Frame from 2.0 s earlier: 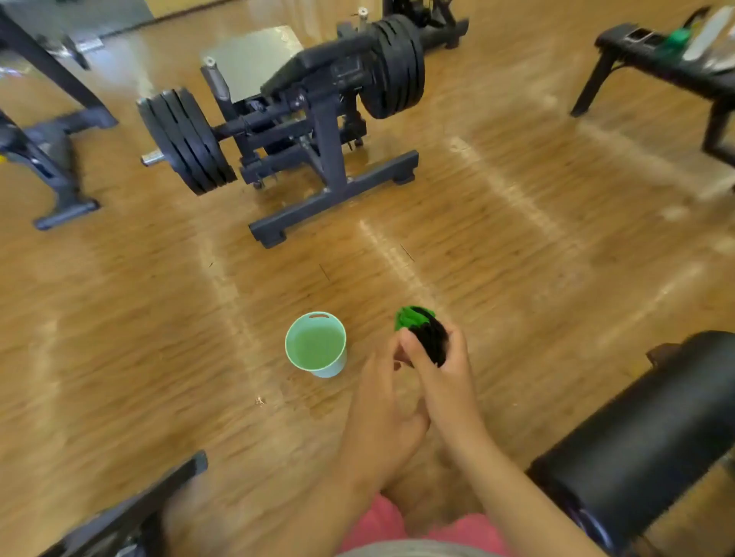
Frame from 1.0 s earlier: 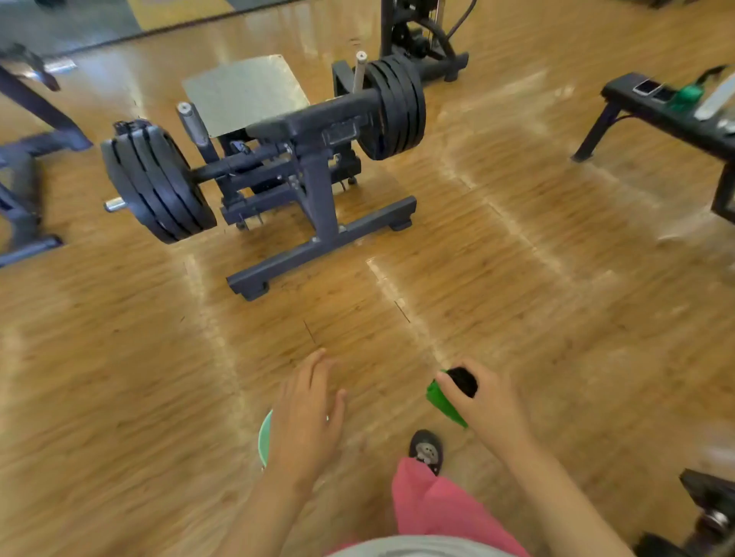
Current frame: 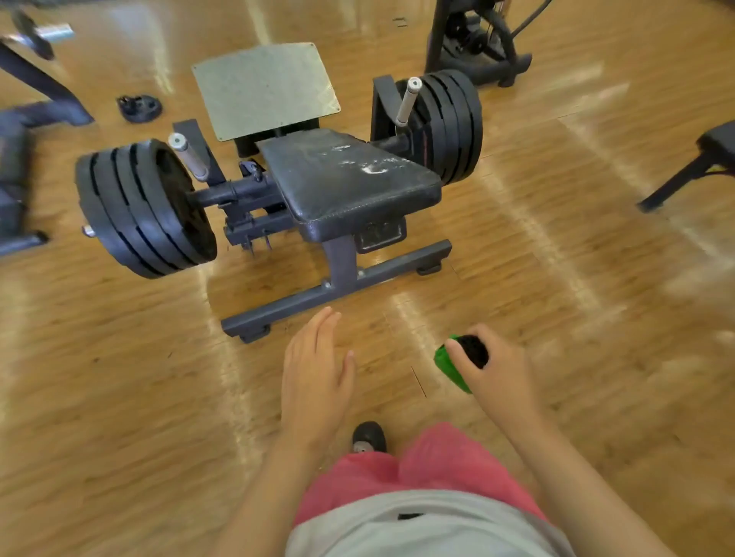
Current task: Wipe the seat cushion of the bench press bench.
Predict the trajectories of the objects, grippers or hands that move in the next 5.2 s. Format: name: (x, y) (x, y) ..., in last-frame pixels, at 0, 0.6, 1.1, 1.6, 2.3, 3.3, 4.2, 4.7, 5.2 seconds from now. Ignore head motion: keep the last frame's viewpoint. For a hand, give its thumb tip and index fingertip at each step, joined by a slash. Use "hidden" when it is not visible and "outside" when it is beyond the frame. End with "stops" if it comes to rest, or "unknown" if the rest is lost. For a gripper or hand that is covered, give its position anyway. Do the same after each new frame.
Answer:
green and black cleaning cloth: (461, 359) (421, 204) (410, 209) (344, 228) (442, 201) (452, 195) (345, 236) (325, 242) (386, 214)
left hand: (347, 351)/(337, 315) (341, 224)/(328, 196) (338, 205)/(334, 197) (332, 205)/(334, 200) (329, 207)/(333, 201) (329, 206)/(332, 201) (300, 206)/(317, 200) (297, 208)/(315, 200) (309, 202)/(320, 197)
right hand: (447, 341)/(465, 360) (413, 203)/(419, 197) (399, 209)/(416, 200) (331, 231)/(347, 213) (434, 200)/(446, 190) (446, 191)/(455, 183) (336, 236)/(344, 228) (316, 242)/(332, 228) (381, 210)/(395, 199)

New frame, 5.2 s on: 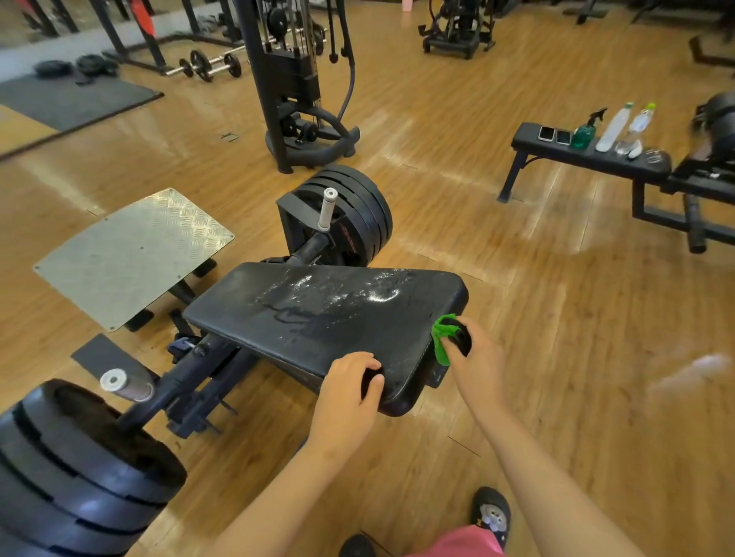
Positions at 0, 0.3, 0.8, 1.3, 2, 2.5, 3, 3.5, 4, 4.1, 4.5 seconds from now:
green and black cleaning cloth: (450, 338) (465, 310) (470, 282) (454, 273) (437, 270) (435, 270) (441, 275) (401, 270) (416, 274) (403, 272) (381, 269)
left hand: (378, 374)/(382, 360) (423, 334)/(422, 322) (460, 275)/(450, 275) (451, 276)/(441, 280) (429, 273)/(433, 273) (436, 270)/(435, 273) (435, 272)/(431, 278) (433, 277)/(429, 284) stops
right hand: (443, 337)/(447, 319) (458, 309)/(461, 293) (464, 283)/(457, 271) (450, 276)/(441, 263) (434, 275)/(424, 265) (431, 278)/(422, 266) (439, 282)/(428, 271) (401, 272)/(388, 267) (416, 279)/(402, 270) (404, 276)/(390, 269) (382, 272)/(370, 267)

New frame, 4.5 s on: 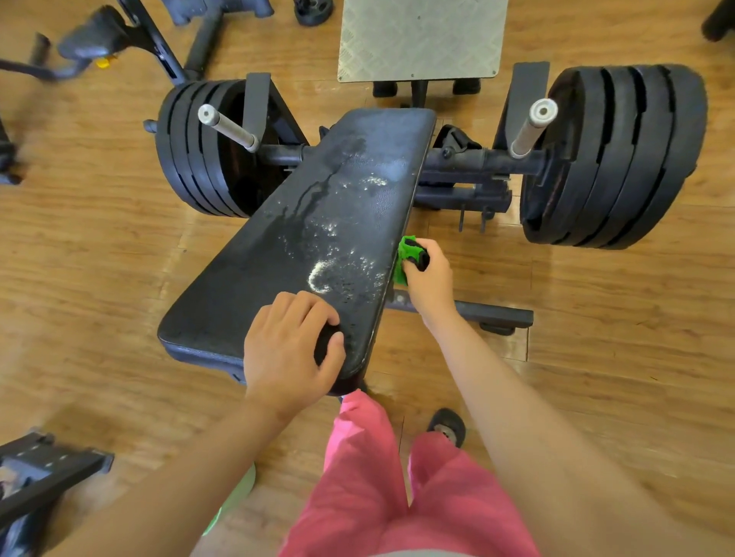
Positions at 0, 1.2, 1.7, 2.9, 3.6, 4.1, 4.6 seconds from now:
green and black cleaning cloth: (411, 257) (408, 280) (405, 293) (424, 208) (423, 203) (423, 212) (428, 182)
left hand: (336, 328)/(330, 324) (334, 332)/(331, 326) (343, 292)/(342, 289) (399, 201)/(405, 191) stops
right hand: (406, 261)/(405, 242) (399, 282)/(399, 263) (396, 295)/(396, 274) (417, 212)/(417, 193) (418, 209)/(418, 190) (417, 214)/(417, 197) (424, 184)/(425, 168)

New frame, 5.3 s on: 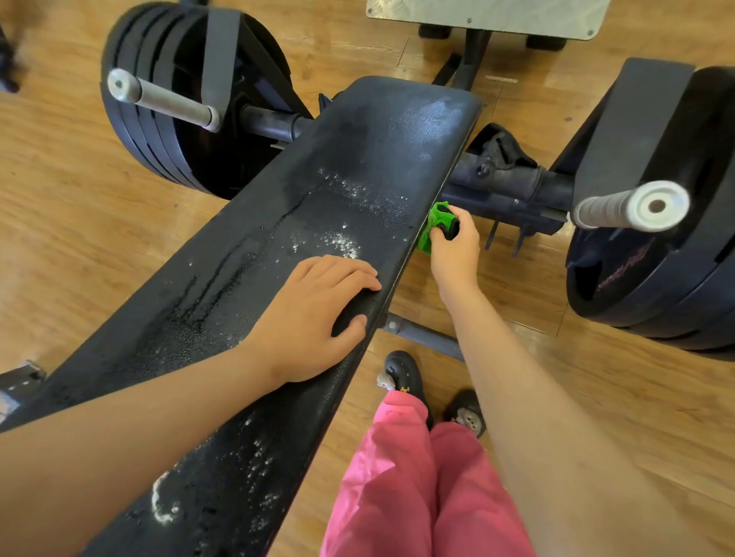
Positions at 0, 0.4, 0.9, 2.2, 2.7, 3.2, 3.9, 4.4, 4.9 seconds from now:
green and black cleaning cloth: (439, 225) (435, 238) (436, 242) (448, 214) (464, 176) (459, 194) (479, 148) (479, 151) (484, 139)
left hand: (362, 315)/(378, 287) (366, 311)/(378, 288) (415, 169)/(417, 150) (428, 152)/(428, 134) (427, 152)/(428, 134) (430, 151)/(430, 130) (434, 144)/(433, 127) (429, 117)/(423, 103) (433, 109)/(427, 105)
right hand: (436, 227)/(441, 204) (433, 237)/(438, 217) (422, 241)/(433, 219) (437, 217)/(442, 189) (458, 176)/(461, 154) (448, 193)/(454, 171) (471, 147)/(478, 135) (475, 149)/(481, 140) (478, 142)/(488, 132)

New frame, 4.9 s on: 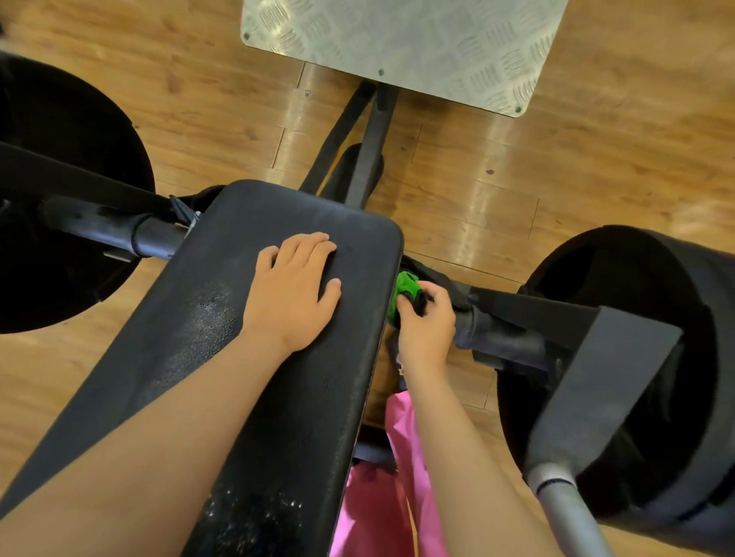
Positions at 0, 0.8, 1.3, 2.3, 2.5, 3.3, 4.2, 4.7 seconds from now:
green and black cleaning cloth: (408, 294) (413, 228) (392, 211) (341, 193) (351, 195) (280, 175) (209, 211) (229, 185)
left hand: (337, 278)/(330, 250) (336, 276)/(331, 250) (274, 244)/(261, 214) (198, 250)/(168, 269) (196, 249)/(162, 263) (195, 252)/(162, 260) (195, 251)/(169, 261) (199, 254)/(173, 266)
right hand: (400, 297)/(413, 283) (409, 227)/(406, 215) (387, 208)/(378, 207) (330, 195)/(328, 200) (339, 199)/(336, 201) (269, 180)/(268, 182) (210, 216)/(200, 222) (228, 192)/(218, 193)

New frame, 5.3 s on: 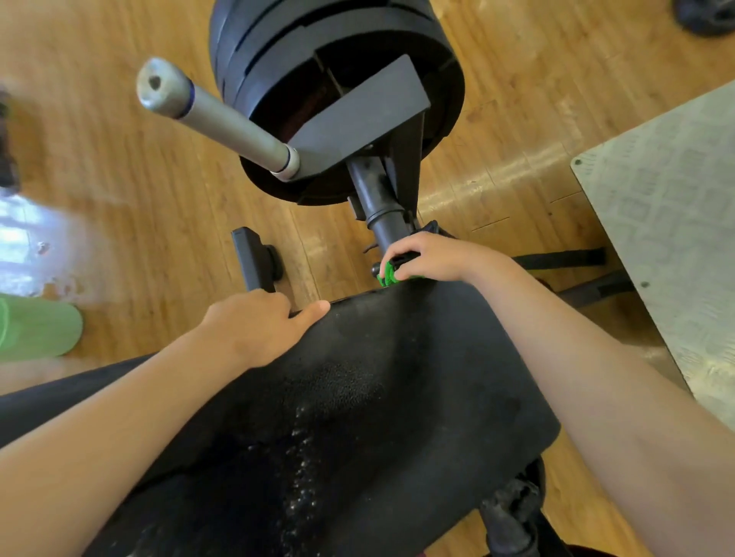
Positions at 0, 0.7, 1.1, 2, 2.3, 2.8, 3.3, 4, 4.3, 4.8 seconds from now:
green and black cleaning cloth: (395, 270) (353, 282) (439, 255) (337, 282) (231, 310) (248, 303) (182, 322) (62, 352) outside outside
left hand: (327, 300)/(275, 333) (329, 299)/(278, 335) (327, 297)/(276, 336) (195, 347)/(125, 388) (192, 346)/(124, 386) (194, 345)/(114, 388) outside outside outside outside
right hand: (397, 273)/(381, 277) (346, 287)/(339, 290) (436, 263)/(426, 262) (325, 290)/(320, 287) (220, 315)/(217, 316) (235, 311)/(235, 316) (161, 330)/(166, 318) (37, 363)/(51, 350) outside outside

